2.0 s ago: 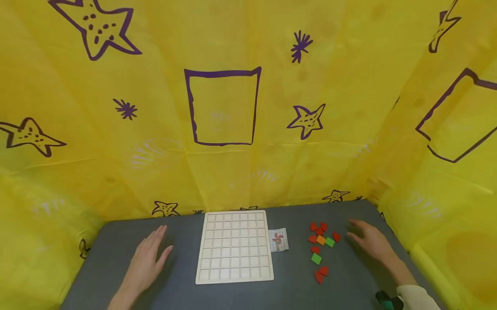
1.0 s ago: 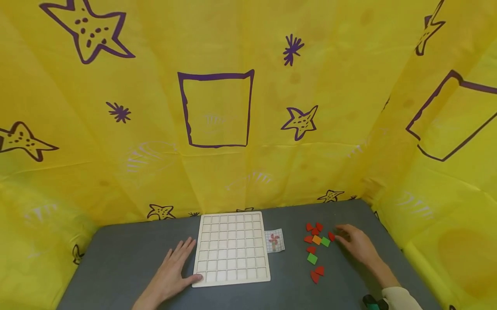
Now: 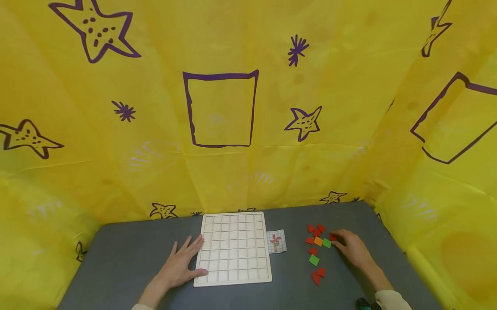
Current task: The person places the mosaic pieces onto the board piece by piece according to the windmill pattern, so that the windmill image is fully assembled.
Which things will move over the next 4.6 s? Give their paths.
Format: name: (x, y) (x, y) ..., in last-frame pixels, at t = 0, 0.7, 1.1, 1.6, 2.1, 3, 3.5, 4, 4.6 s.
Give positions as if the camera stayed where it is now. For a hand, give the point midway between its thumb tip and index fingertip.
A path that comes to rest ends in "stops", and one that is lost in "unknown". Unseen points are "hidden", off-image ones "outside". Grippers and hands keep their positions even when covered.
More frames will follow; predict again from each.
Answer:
red quarter-circle mosaic piece: (332, 238) (331, 237) (332, 236) (335, 235) (330, 233) (309, 227) (294, 227) (273, 218) (254, 213)
right hand: (330, 241) (329, 238) (329, 238) (330, 237) (325, 235) (304, 226) (290, 226) (268, 219) (252, 212)

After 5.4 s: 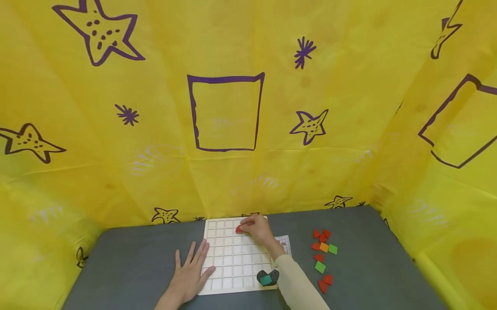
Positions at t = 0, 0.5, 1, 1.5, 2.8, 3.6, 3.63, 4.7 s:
right hand: (237, 229) (234, 232) (235, 231) (253, 219) (314, 221) (321, 229) (321, 230) (326, 234)

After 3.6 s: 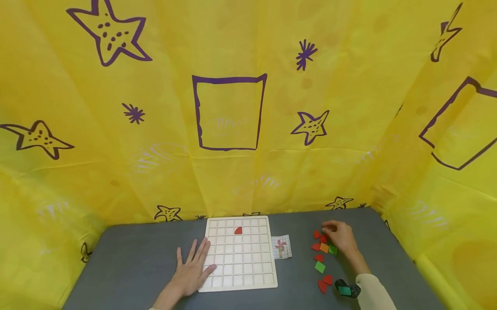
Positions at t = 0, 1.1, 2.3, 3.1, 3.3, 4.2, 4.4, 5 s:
red quarter-circle mosaic piece: hidden (328, 234) (331, 235) (329, 233) (328, 233) (316, 224) (312, 223) (301, 221)
right hand: (322, 230) (326, 235) (330, 237) (328, 233) (326, 232) (313, 225) (310, 224) (300, 222)

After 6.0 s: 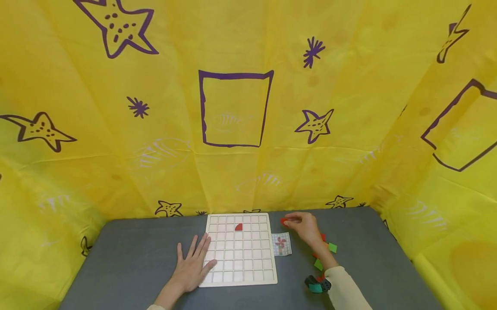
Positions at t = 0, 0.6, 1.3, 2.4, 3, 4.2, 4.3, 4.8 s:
red quarter-circle mosaic piece: (283, 220) (269, 224) (256, 230) (238, 235) stops
right hand: (282, 223) (267, 226) (254, 232) (237, 236) (237, 236) (239, 232) (240, 230) (251, 228)

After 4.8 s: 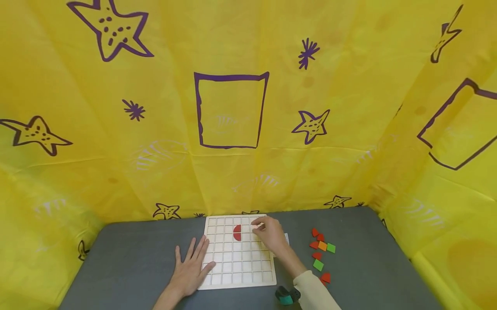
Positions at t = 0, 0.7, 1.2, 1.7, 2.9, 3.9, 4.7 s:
red quarter-circle mosaic piece: (315, 232) (315, 232) (315, 232) (315, 232) (312, 230) (308, 226) (301, 224)
right hand: (249, 229) (279, 223) (298, 221) (308, 229) (310, 231) (310, 224) (300, 222)

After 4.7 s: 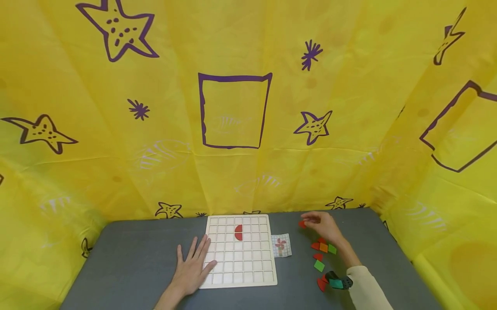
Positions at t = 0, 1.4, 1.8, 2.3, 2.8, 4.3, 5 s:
red quarter-circle mosaic piece: (302, 225) (283, 224) (275, 225) (265, 226) (254, 230) (247, 237) (248, 237)
right hand: (302, 222) (281, 221) (273, 224) (263, 225) (253, 230) (245, 237) (252, 233)

